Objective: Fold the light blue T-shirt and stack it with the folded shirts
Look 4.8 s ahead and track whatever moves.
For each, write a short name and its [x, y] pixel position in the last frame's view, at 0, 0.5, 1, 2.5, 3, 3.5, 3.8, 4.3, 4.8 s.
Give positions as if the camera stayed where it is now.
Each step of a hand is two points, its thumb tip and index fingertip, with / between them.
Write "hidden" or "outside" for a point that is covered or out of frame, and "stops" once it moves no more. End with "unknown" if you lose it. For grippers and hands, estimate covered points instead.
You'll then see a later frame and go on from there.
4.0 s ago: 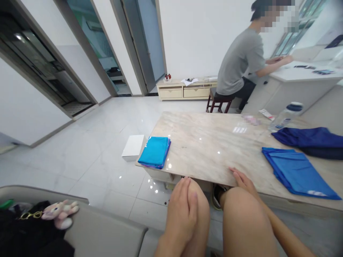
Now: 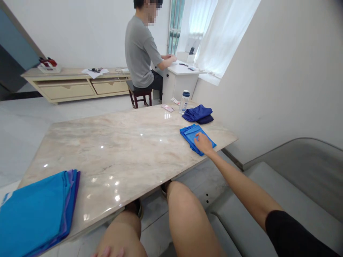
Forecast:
blue gradient printed T-shirt: [196, 137] [195, 138] [193, 130] [123, 72] [95, 100] [119, 150] [79, 29] [137, 156] [135, 163]
right hand: [194, 139]/[195, 137] [193, 140]/[194, 141] [201, 107]/[199, 110] outside unknown

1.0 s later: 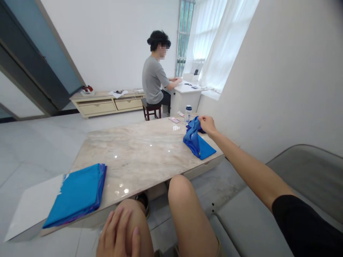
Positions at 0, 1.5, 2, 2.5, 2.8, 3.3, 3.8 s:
blue gradient printed T-shirt: [193, 136] [146, 99] [132, 114] [140, 143] [131, 86] [149, 155] [147, 162]
right hand: [198, 118]/[197, 120] [173, 41]/[168, 43] [207, 22]/[204, 17] [170, 70]/[172, 74] [185, 44]/[181, 50] [176, 163]/[178, 167] [160, 160]/[158, 154]

